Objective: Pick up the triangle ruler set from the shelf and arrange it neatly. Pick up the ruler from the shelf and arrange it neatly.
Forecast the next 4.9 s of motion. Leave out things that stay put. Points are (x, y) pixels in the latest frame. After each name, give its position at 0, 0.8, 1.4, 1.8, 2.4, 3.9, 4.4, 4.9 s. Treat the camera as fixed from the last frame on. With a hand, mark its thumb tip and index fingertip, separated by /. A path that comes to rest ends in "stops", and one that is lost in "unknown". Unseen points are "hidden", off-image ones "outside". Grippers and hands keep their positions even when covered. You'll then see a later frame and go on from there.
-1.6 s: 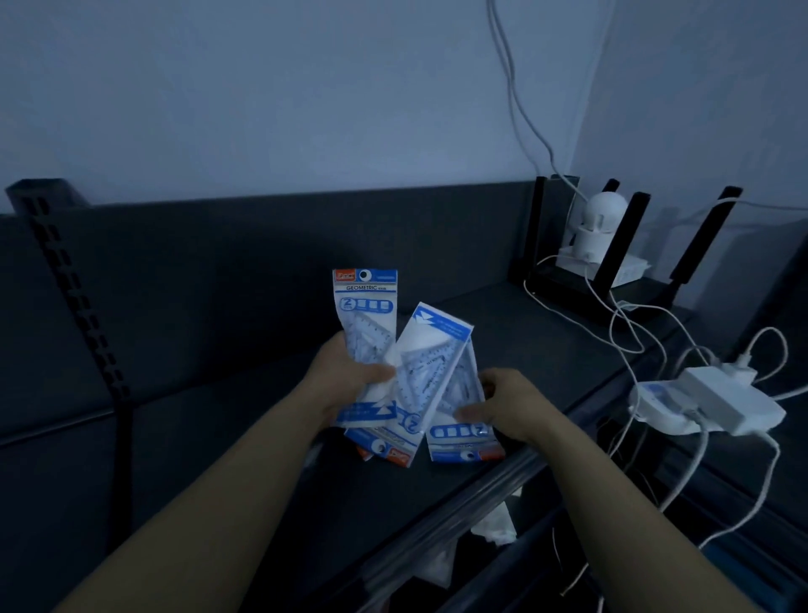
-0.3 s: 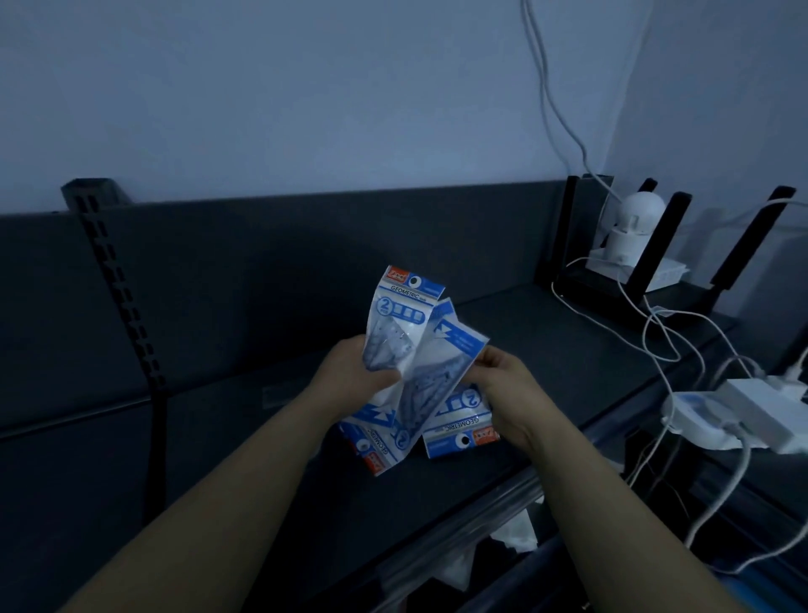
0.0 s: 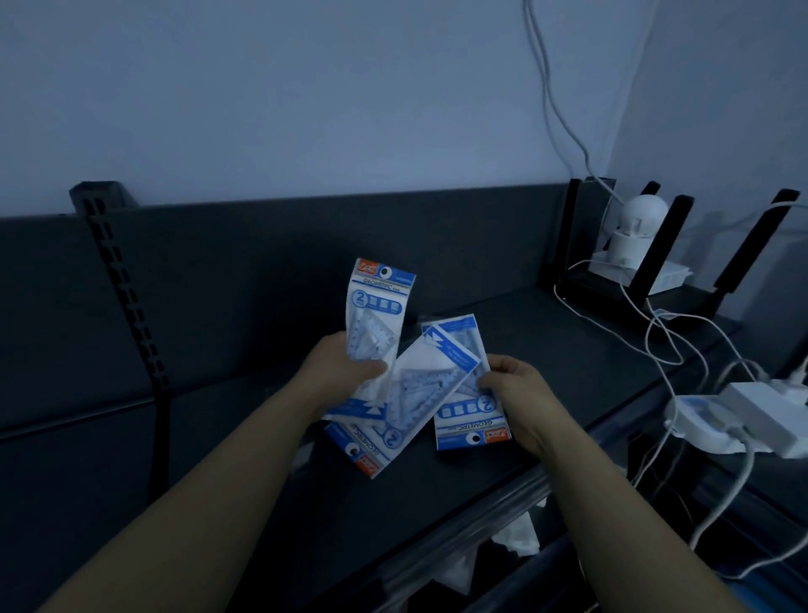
blue triangle ruler set packs: (385, 367) (327, 389) (326, 384) (302, 363) (38, 431) outside stops
blue triangle ruler set packs: (467, 386) (423, 395) (463, 364) (467, 344) (192, 381) outside stops
small bunch of clear rulers: hidden hidden hidden hidden (399, 406) (399, 406) (357, 427) (373, 381)
left hand: (384, 365)/(383, 345) (331, 397)/(322, 378) (332, 388)/(324, 372) (311, 369)/(298, 350) outside outside (303, 445)/(284, 397) (347, 387)/(326, 367)
right hand: (477, 387)/(466, 370) (421, 398)/(434, 388) (466, 364)/(477, 349) (469, 351)/(481, 332) (192, 388)/(216, 362) outside (364, 432)/(373, 398) (427, 364)/(423, 331)

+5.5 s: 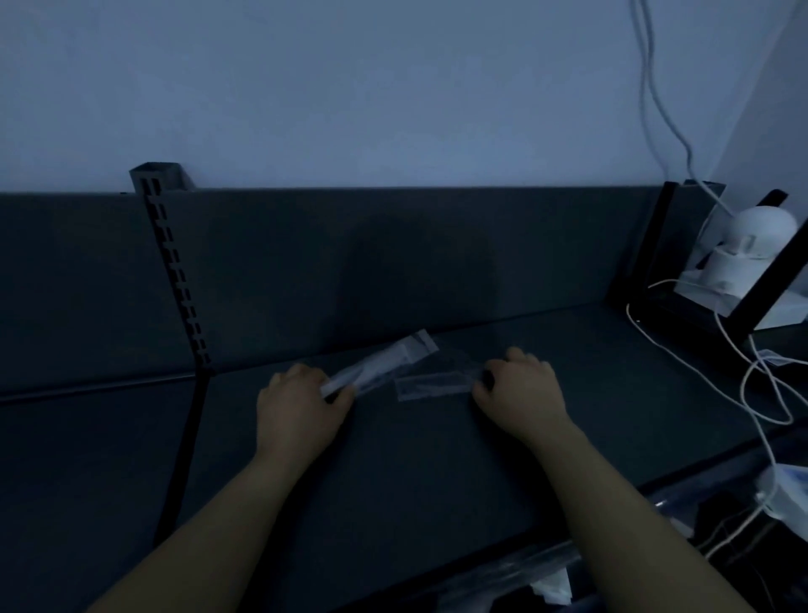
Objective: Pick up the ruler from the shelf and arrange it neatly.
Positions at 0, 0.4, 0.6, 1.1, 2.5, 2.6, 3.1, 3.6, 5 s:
small bunch of clear rulers: (376, 365) (373, 393) (373, 391) (381, 370) hidden hidden hidden hidden hidden
small bunch of clear rulers: (444, 382) (441, 379) (452, 380) (463, 387) hidden hidden hidden hidden hidden
left hand: (347, 382)/(326, 400) (355, 397)/(334, 379) (367, 409)/(335, 408) (361, 400)/(347, 400) unknown
right hand: (475, 373)/(488, 375) (474, 386)/(484, 375) (467, 394)/(491, 395) (467, 384)/(476, 413) unknown

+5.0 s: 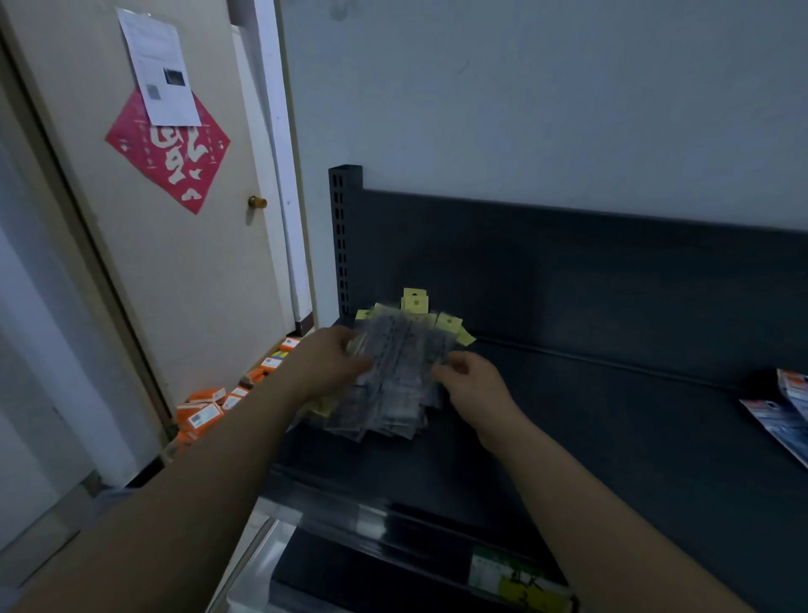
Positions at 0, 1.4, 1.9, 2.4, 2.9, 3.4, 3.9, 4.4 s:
stack of clear sleeved rulers: hidden (509, 356) (509, 384) (522, 419) (533, 373) (435, 374) (290, 388) (339, 401)
clear sleeved ruler: hidden (605, 339) (570, 363) (532, 413) (537, 370) hidden hidden hidden
left hand: (376, 359)/(361, 351) (493, 375)/(498, 365) (519, 397)/(515, 386) (511, 412)/(514, 415) (519, 405)/(531, 394) (441, 353)/(452, 337) (314, 368)/(320, 363) (360, 381)/(363, 373)
right hand: (431, 363)/(440, 359) (608, 359)/(596, 355) (612, 409)/(585, 383) (588, 400)/(576, 377) (529, 389)/(529, 402) (472, 392)/(459, 385) (386, 375)/(370, 374) (399, 385)/(428, 367)

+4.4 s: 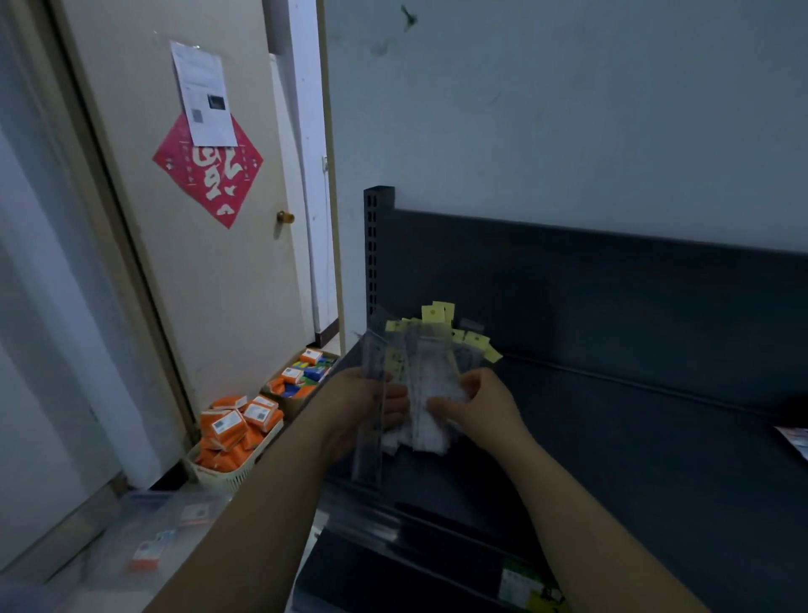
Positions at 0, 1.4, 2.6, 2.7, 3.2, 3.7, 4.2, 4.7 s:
stack of clear sleeved rulers: (371, 411) (371, 400) (382, 411) (399, 422) (348, 416) (356, 413) (384, 433) (357, 422)
clear sleeved ruler: hidden (436, 389) (456, 414) (433, 422) hidden hidden hidden hidden
clear sleeved ruler: hidden hidden hidden hidden (421, 374) (464, 329) (414, 401) hidden
left hand: (391, 392)/(396, 384) (393, 364)/(398, 367) (389, 362)/(419, 388) (406, 372)/(429, 396) (368, 406)/(384, 388) (373, 366)/(392, 384) (406, 412)/(424, 415) (368, 399)/(386, 394)
right hand: (428, 398)/(456, 381) (454, 398)/(475, 398) (493, 352)/(486, 357) (463, 366)/(460, 359) (430, 409)/(453, 411) (517, 366)/(514, 374) (459, 383)/(460, 376) (478, 374)/(486, 381)

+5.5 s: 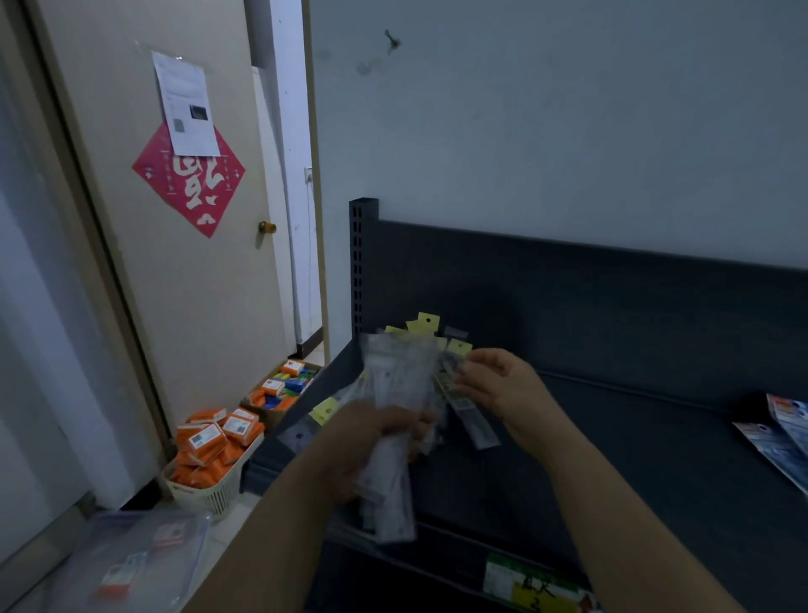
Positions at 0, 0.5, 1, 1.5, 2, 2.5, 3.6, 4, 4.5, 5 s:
stack of clear sleeved rulers: (393, 430) (344, 391) (357, 394) (363, 393) (365, 389) (371, 389) (450, 403) (506, 383) (629, 421) (663, 459)
left hand: (418, 423)/(425, 415) (361, 389)/(363, 381) (377, 386)/(384, 379) (373, 382)/(386, 373) (376, 381)/(392, 374) (378, 387)/(387, 377) (468, 374)/(476, 379) (528, 355)/(535, 362) (583, 382)/(564, 364) (640, 463)/(623, 437)
right hand: (461, 368)/(460, 364) (399, 384)/(393, 380) (410, 390)/(405, 401) (413, 389)/(409, 386) (409, 387)/(408, 382) (404, 394)/(405, 373) (509, 412)/(511, 420) (573, 416)/(550, 436) (709, 457)/(696, 432) (723, 487)/(716, 466)

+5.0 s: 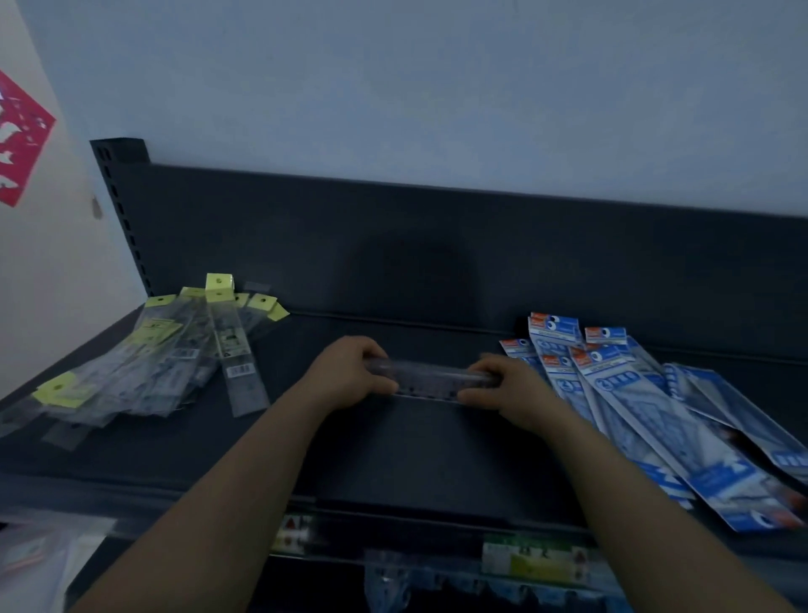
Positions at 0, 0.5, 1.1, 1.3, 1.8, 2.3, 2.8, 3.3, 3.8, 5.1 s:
stack of clear sleeved rulers: (429, 380) (513, 382) (515, 387) (512, 379) (502, 349) (503, 368) stops
left hand: (397, 387)/(388, 366) (481, 381)/(470, 354) (496, 393)/(491, 368) (486, 376)/(483, 357) (489, 344)/(478, 322) (512, 380)/(495, 337) (499, 407)/(477, 357) (400, 341)/(399, 352) (171, 355)/(138, 350) (95, 320)/(107, 334)
right hand: (461, 396)/(463, 379) (558, 398)/(558, 385) (559, 404)/(555, 371) (561, 392)/(558, 373) (535, 357)/(524, 332) (534, 382)/(531, 343) (545, 409)/(541, 364) (470, 379)/(465, 350) (237, 346)/(249, 323) (168, 350)/(215, 332)

